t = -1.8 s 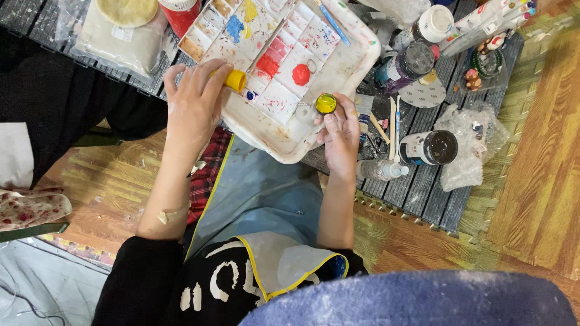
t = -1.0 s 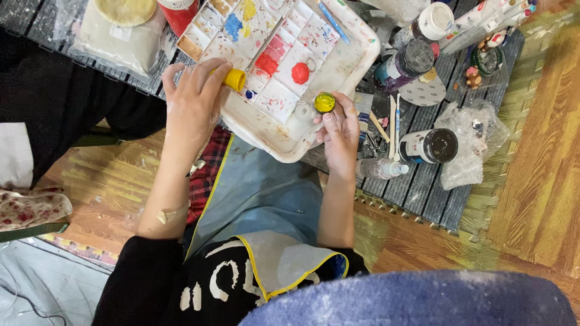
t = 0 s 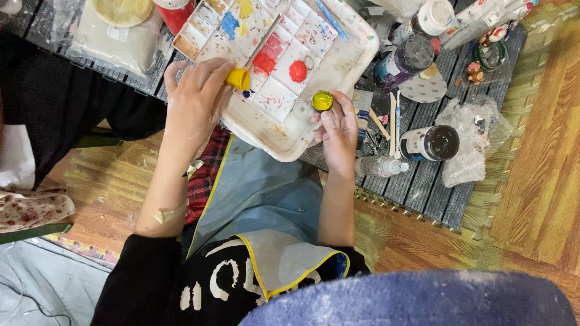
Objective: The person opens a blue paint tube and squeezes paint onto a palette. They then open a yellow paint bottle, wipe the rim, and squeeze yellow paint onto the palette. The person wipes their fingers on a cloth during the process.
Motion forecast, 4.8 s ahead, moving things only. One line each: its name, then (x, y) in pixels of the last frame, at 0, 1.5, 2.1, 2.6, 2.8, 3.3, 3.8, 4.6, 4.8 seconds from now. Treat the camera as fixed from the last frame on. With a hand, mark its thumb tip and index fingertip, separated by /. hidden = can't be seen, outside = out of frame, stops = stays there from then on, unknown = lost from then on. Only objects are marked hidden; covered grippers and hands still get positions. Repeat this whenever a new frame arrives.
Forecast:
small yellow paint bottle: (236, 78) (235, 77) (231, 77) (229, 76) (220, 68) (226, 96) (224, 104) (241, 117) (243, 119)
black bottle cap with yellow paint inside: (322, 101) (322, 91) (261, 66) (259, 71) (259, 75) (269, 98) (265, 109) (261, 110) (259, 112)
left hand: (232, 90)/(230, 64) (232, 91)/(231, 64) (230, 92)/(228, 65) (229, 90)/(227, 65) (219, 83)/(210, 63) (231, 107)/(213, 86) (228, 115)/(211, 95) (246, 131)/(236, 107) (248, 133)/(240, 109)
right hand: (323, 112)/(332, 91) (326, 99)/(343, 72) (266, 77)/(276, 36) (263, 83)/(273, 42) (263, 87)/(276, 45) (273, 108)/(272, 73) (269, 120)/(262, 89) (267, 124)/(270, 92) (269, 126)/(264, 96)

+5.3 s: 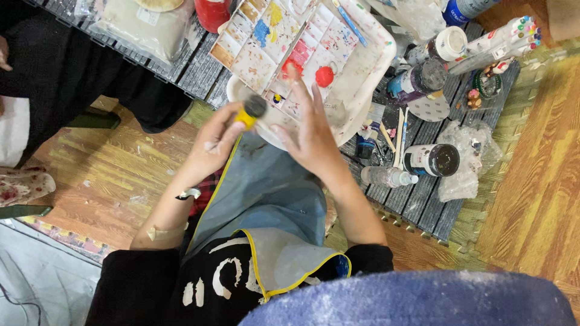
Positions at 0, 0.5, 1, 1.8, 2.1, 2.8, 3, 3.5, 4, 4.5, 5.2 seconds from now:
small yellow paint bottle: (246, 117) (238, 114) (229, 107) (226, 103) (227, 102) (227, 106) (231, 111) (249, 117) stops
black bottle cap with yellow paint inside: (256, 106) (234, 97) (219, 91) (218, 88) (217, 87) (219, 90) (227, 97) (250, 105) stops
left hand: (244, 124)/(252, 106) (230, 119)/(241, 99) (220, 113)/(227, 90) (220, 110)/(231, 94) (221, 109)/(231, 93) (223, 111)/(230, 95) (230, 116)/(229, 97) (246, 124)/(246, 103) stops
right hand: (273, 127)/(289, 84) (251, 140)/(248, 99) (242, 138)/(237, 97) (250, 138)/(235, 107) (257, 143)/(240, 111) (352, 127)/(364, 82) (371, 126)/(363, 83) (327, 125)/(345, 87) (295, 121)/(309, 82) (298, 123)/(314, 85) (370, 115)/(344, 83)

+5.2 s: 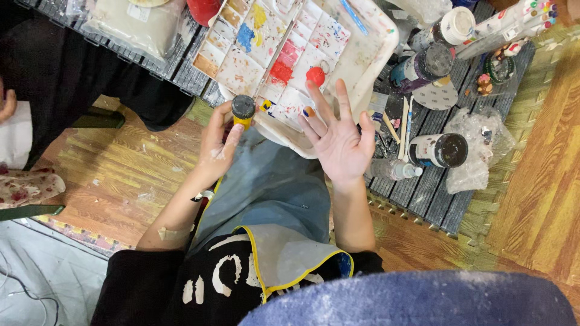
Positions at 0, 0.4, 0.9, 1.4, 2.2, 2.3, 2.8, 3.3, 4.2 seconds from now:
small yellow paint bottle: (243, 119) (230, 116) (234, 116) (234, 115) (248, 124) (258, 127) (263, 126) (266, 131) (197, 100)
black bottle cap with yellow paint inside: (243, 106) (229, 102) (236, 105) (237, 104) (262, 117) (273, 122) (281, 124) (283, 130) (201, 88)
left hand: (239, 125)/(241, 104) (228, 119)/(227, 99) (235, 120)/(228, 100) (236, 120)/(227, 99) (252, 134)/(245, 111) (263, 138)/(257, 114) (271, 140)/(262, 119) (270, 143)/(265, 126) (211, 99)/(189, 90)
right hand: (367, 112)/(339, 78) (311, 104)/(318, 62) (283, 99)/(285, 58) (281, 101)/(283, 59) (288, 128)/(287, 103) (281, 138)/(279, 109) (286, 132)/(293, 112) (279, 136)/(284, 115) (367, 129)/(394, 111)

